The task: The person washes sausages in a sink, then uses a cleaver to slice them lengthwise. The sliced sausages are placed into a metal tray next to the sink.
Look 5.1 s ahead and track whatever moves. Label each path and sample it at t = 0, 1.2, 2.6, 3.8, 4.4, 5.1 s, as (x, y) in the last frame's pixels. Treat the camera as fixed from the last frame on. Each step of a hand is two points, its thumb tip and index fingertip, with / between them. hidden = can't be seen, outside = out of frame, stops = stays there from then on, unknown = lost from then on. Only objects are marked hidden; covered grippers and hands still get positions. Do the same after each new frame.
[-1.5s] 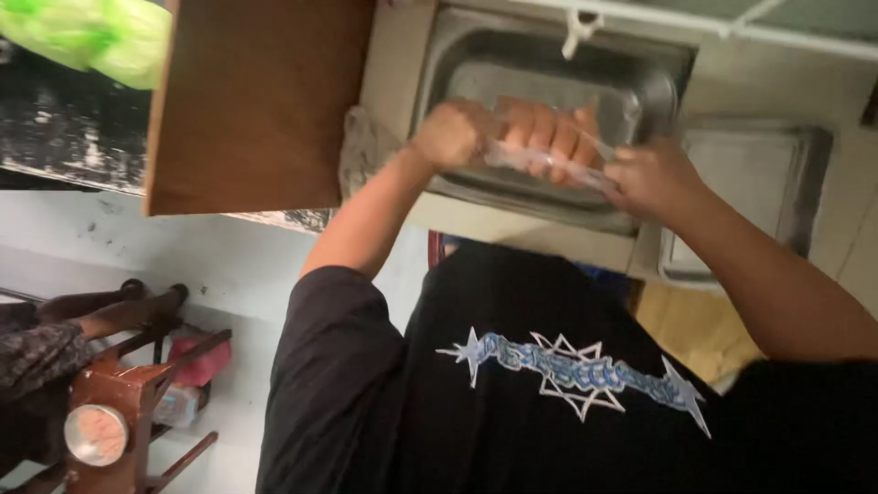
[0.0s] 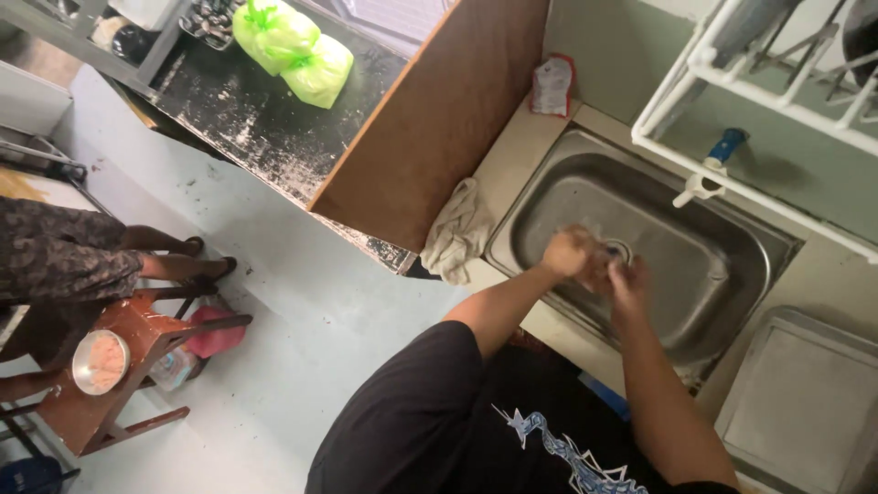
clear plastic sausage wrapper: (604, 263) (619, 237) (597, 454) hidden hidden hidden
bunch of sausages: (598, 268) (570, 243) (570, 243) (570, 243) (570, 243) (574, 205)
left hand: (600, 238)/(597, 246) (615, 220)/(590, 214) (541, 266)/(535, 230) (643, 218)/(645, 248) (661, 219)/(656, 231) (597, 212)/(592, 186)
right hand: (609, 251)/(631, 253) (621, 246)/(639, 254) outside/(589, 467) (723, 165)/(709, 156) (677, 206)/(663, 225) (620, 217)/(627, 227)

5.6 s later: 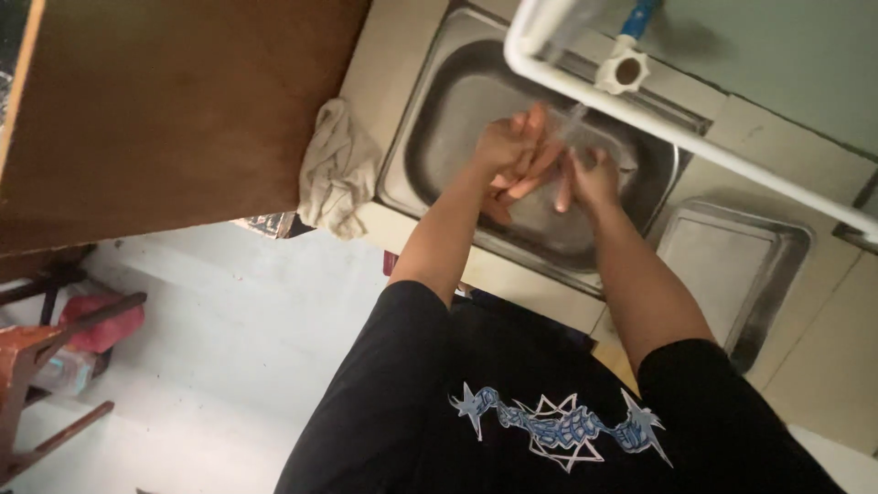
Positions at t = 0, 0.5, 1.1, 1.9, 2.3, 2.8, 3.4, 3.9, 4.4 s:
bunch of sausages: (532, 148) (569, 144) (554, 133) (558, 115) (569, 130) (535, 143) (499, 129) (550, 135) (524, 131)
left hand: (535, 141)/(528, 138) (581, 108)/(577, 134) (492, 133)/(468, 98) (571, 116)/(561, 103) (566, 104)/(568, 110) (590, 96)/(595, 139) (538, 101)/(509, 91) (572, 118)/(556, 129) (525, 91)/(516, 73)
right hand: (574, 150)/(584, 149) (568, 100)/(563, 116) (561, 114)/(562, 117) (572, 120)/(572, 114) (593, 98)/(585, 125) (615, 111)/(618, 113) (556, 98)/(554, 104) (567, 128)/(556, 123) (541, 203)/(522, 196)

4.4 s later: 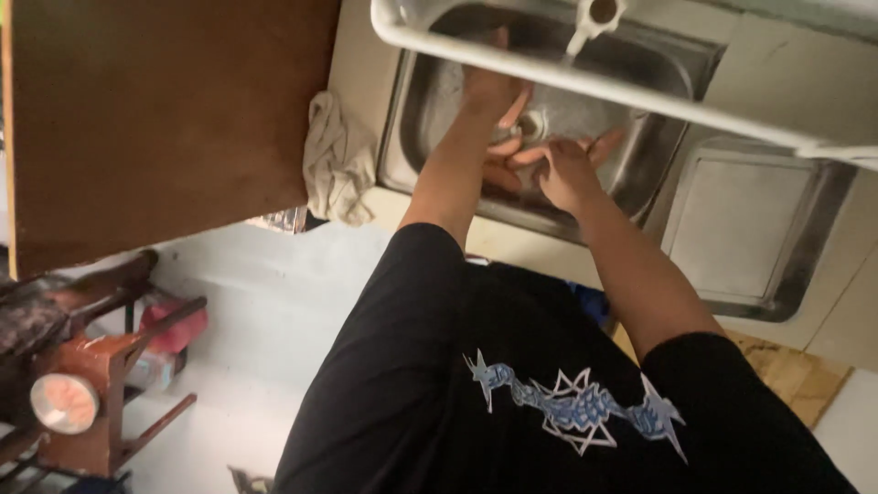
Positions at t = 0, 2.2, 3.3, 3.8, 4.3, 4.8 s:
sausage: (601, 147) hidden (610, 110) (591, 126) (594, 121) (597, 116)
left hand: (508, 51)/(498, 35) (569, 66)/(567, 42) (528, 31)/(523, 28) (462, 112)/(460, 118) (474, 81)/(481, 89) (451, 95)/(451, 89)
right hand: (540, 165)/(521, 162) (607, 49)/(586, 78) (624, 59)/(613, 84) (624, 99)/(618, 109) (577, 63)/(577, 81) (695, 328)/(723, 320)

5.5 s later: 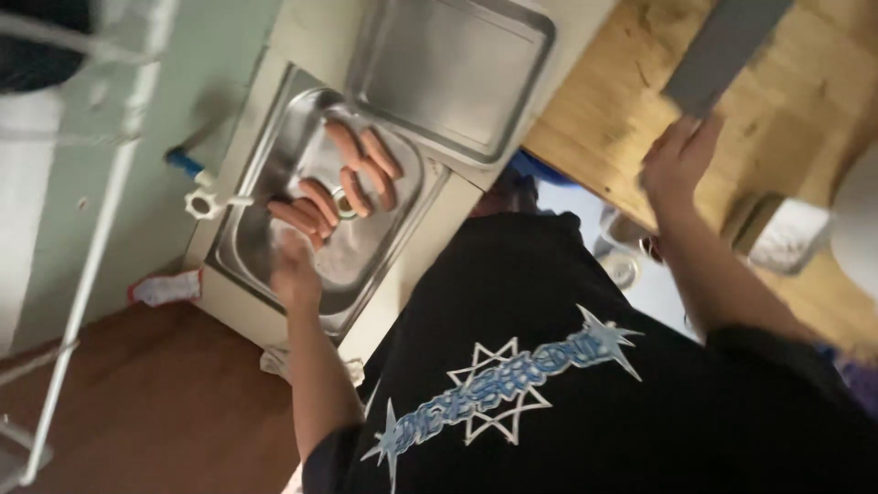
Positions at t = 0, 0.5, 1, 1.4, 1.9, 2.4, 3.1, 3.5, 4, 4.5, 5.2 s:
cleaver with white handle: (724, 52) (373, 194) (295, 267) (298, 275) (289, 271) (304, 270) (282, 274) (290, 276) (274, 275) (268, 284) (269, 295)
sausage: hidden (314, 255) (315, 290) (301, 294) (315, 281) (309, 289) (310, 286) (310, 292) (297, 300) (294, 298) (274, 326)
left hand: (295, 239)/(291, 246) (317, 260)/(293, 248) (328, 292)/(326, 280) (316, 295)/(310, 287) (335, 289)/(331, 286) (327, 292)/(328, 284) (326, 295)/(321, 277) (327, 292)/(330, 291) (305, 304)/(305, 281) (304, 295)/(295, 276) (274, 318)/(285, 306)
right hand: (690, 120)/(685, 126) (443, 191)/(467, 183) (373, 229)/(406, 221) (375, 240)/(405, 234) (359, 231)/(389, 230) (383, 237)/(411, 230) (358, 234)/(384, 233) (370, 240)/(402, 239) (346, 239)/(374, 236) (339, 255)/(370, 242) (338, 264)/(362, 249)

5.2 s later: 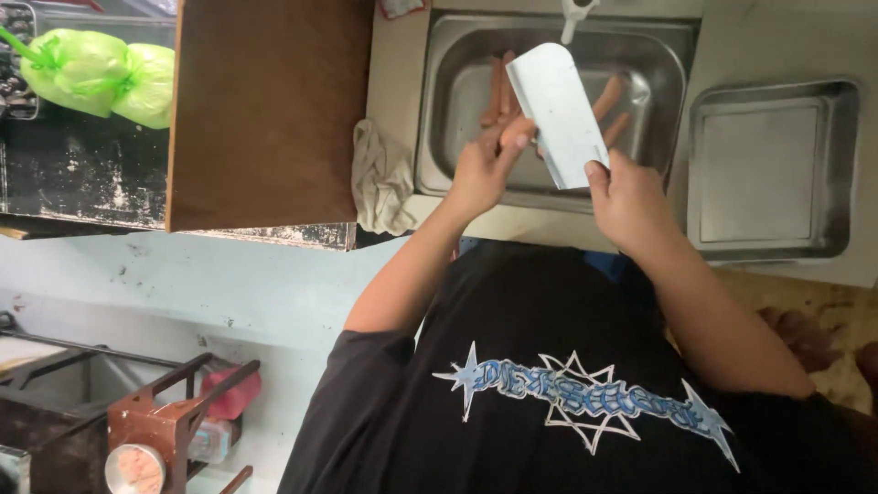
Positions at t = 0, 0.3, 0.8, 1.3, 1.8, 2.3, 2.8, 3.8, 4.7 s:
cleaver with white handle: (558, 114) (541, 99) (519, 104) (595, 67) (834, 121) (825, 98) (589, 91) (537, 96) (531, 66)
sausage: (517, 133) (510, 131) (483, 124) (529, 130) (740, 126) stops
sausage: (572, 126) (572, 126) (572, 126) (572, 126) (572, 126) (551, 139) (476, 98) (457, 93) (463, 98)
left hand: (532, 130)/(522, 132) (514, 138)/(516, 128) (494, 121)/(488, 125) (518, 147)/(523, 136) (702, 140)/(752, 115) (564, 138)/(544, 130) (514, 107)/(516, 75) (479, 111)/(478, 102) (487, 130)/(488, 113)
right hand: (585, 166)/(606, 181) (564, 144)/(585, 166) (544, 140)/(568, 156) (623, 128)/(631, 146) (789, 180)/(804, 175) (784, 148)/(814, 147) (601, 141)/(621, 154) (562, 138)/(579, 161) (555, 118)/(575, 139)

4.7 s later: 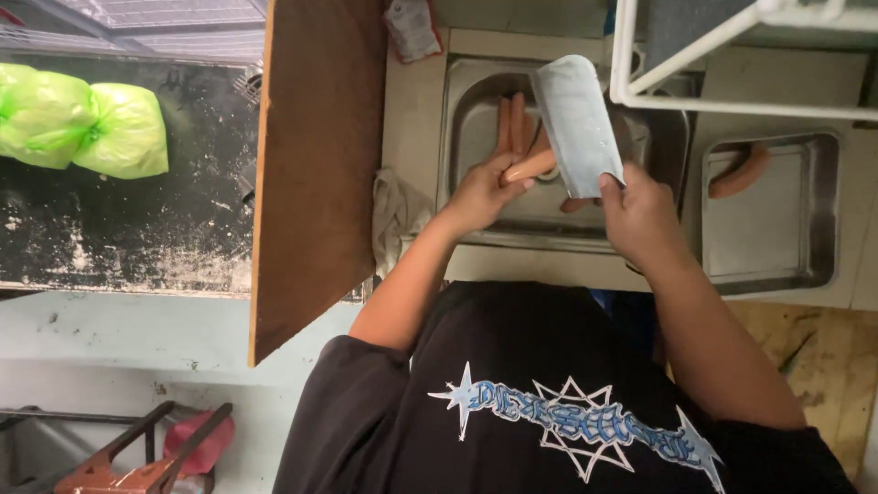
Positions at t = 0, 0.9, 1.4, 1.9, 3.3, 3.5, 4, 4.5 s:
cleaver with white handle: (579, 126) (582, 143) (566, 179) (605, 153) (584, 187) (581, 178) (557, 187) (570, 157)
sausage: (531, 166) (527, 178) (517, 182) (553, 195) (570, 220) (561, 210) (519, 199) (525, 192)
left hand: (531, 184)/(529, 166) (525, 186)/(522, 169) (520, 187)/(519, 173) (547, 196)/(541, 191) (568, 214)/(563, 202) (555, 208)/(550, 196) (524, 196)/(518, 191) (537, 195)/(528, 190)
right hand: (605, 177)/(622, 197) (603, 197)/(618, 215) (588, 224)/(602, 233) (626, 207)/(638, 223) (605, 231)/(615, 244) (600, 224)/(610, 236) (582, 224)/(593, 233) (594, 203)/(606, 221)

